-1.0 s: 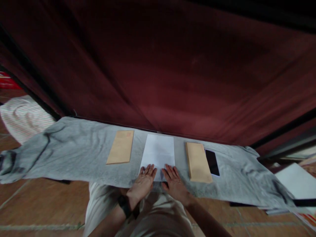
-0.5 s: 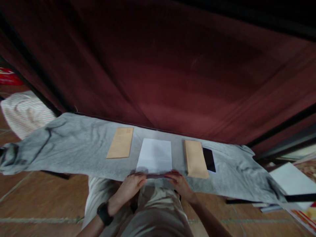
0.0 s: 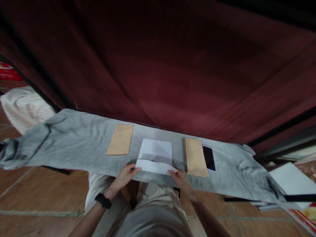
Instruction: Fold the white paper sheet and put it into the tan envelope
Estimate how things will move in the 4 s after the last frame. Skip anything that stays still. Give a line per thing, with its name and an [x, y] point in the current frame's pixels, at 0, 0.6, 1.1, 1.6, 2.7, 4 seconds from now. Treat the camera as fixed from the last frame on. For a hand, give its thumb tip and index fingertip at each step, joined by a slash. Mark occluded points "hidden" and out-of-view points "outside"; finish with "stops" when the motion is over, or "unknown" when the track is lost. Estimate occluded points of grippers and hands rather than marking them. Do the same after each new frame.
white paper sheet: [156, 157] [156, 153] [156, 151] stops
left hand: [141, 168]/[142, 170] [141, 157]/[139, 162] [142, 151]/[141, 155] [144, 147]/[141, 151] [144, 146]/[141, 147] [153, 152]/[154, 144]
right hand: [169, 170]/[166, 172] [169, 159]/[170, 163] [169, 154]/[172, 157] [169, 149]/[172, 153] [157, 156]/[158, 148] [156, 148]/[158, 141]

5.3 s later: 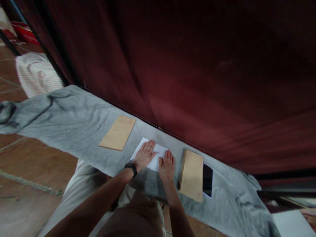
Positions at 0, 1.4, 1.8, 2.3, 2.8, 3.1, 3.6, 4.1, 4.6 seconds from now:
white paper sheet: [152, 155] [153, 154] [153, 155] [154, 154] [162, 150] [151, 155] [149, 156] stops
left hand: [155, 152]/[155, 144] [145, 149]/[144, 140] [140, 152]/[139, 142] [146, 152]/[146, 145] [148, 154]/[147, 149] unknown
right hand: [161, 159]/[167, 152] [159, 163]/[163, 155] [162, 165]/[166, 156] [149, 168]/[155, 154] [170, 157]/[164, 150] [152, 168]/[145, 171] [153, 160]/[154, 151] [152, 162]/[152, 152] [152, 161]/[155, 152]

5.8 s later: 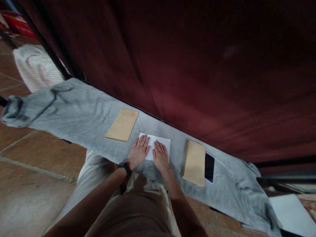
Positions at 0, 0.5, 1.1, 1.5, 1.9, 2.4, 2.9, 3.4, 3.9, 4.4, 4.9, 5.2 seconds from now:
left hand: [149, 147]/[149, 139] [149, 147]/[149, 139] [154, 154]/[156, 146] [151, 155]/[153, 146] [150, 154]/[151, 145] [150, 154]/[151, 145] [149, 155]/[150, 145] [147, 155]/[148, 145] [151, 153]/[153, 144] [153, 149]/[155, 141] [151, 148]/[151, 139] [150, 148]/[148, 138]
right hand: [154, 150]/[154, 143] [155, 148]/[156, 141] [157, 151]/[159, 143] [158, 152]/[159, 143] [157, 151]/[159, 143] [153, 152]/[153, 144] [156, 154]/[157, 146] [162, 156]/[163, 148] [158, 153]/[158, 144] [155, 151]/[156, 144] [158, 151]/[160, 143] [159, 151]/[162, 143]

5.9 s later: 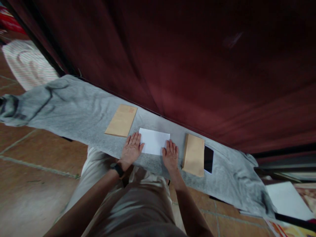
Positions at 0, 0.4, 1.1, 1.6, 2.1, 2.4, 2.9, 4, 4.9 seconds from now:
left hand: [143, 144]/[141, 135] [157, 155]/[158, 145] [142, 149]/[140, 140] [139, 145]/[137, 135] [138, 146]/[137, 136] [139, 146]/[137, 136] [138, 145]/[137, 136] [155, 141]/[152, 132] [151, 143]/[149, 133]
right hand: [164, 149]/[168, 141] [165, 149]/[168, 141] [158, 154]/[158, 145] [154, 156]/[153, 148] [146, 157]/[147, 147] [153, 158]/[157, 147] [161, 160]/[165, 150] [159, 159]/[161, 150] [154, 142]/[154, 135]

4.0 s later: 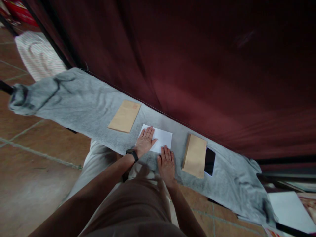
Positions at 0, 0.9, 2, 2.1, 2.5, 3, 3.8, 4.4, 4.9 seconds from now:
white paper sheet: [156, 140] [154, 139] [156, 140] [155, 140] [155, 142] [156, 133] [150, 143] [151, 140] [152, 139]
left hand: [156, 139]/[154, 130] [152, 141]/[150, 131] [147, 142]/[143, 132] [147, 142]/[143, 132] [147, 142]/[143, 133] [139, 141]/[136, 129] [137, 157]/[144, 154] [141, 145]/[141, 147] [143, 138]/[142, 138]
right hand: [159, 157]/[162, 148] [156, 140]/[156, 133] [171, 142]/[173, 137] [170, 142]/[172, 139] [166, 143]/[165, 144] [168, 140]/[162, 133] [163, 161]/[157, 156] [162, 149]/[161, 151] [163, 145]/[163, 147]

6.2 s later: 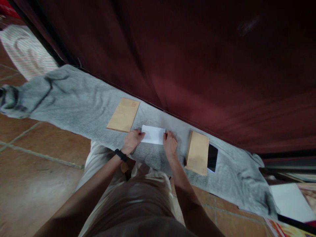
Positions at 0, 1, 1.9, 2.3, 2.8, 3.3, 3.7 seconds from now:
left hand: [144, 134]/[142, 137] [153, 137]/[154, 130] [149, 138]/[149, 129] [148, 138]/[149, 129] [145, 137]/[144, 127] [159, 143]/[158, 134] [150, 140]/[148, 130]
right hand: [166, 134]/[166, 134] [154, 141]/[155, 133] [154, 136]/[156, 128] [150, 137]/[152, 130] [159, 139]/[162, 132] stops

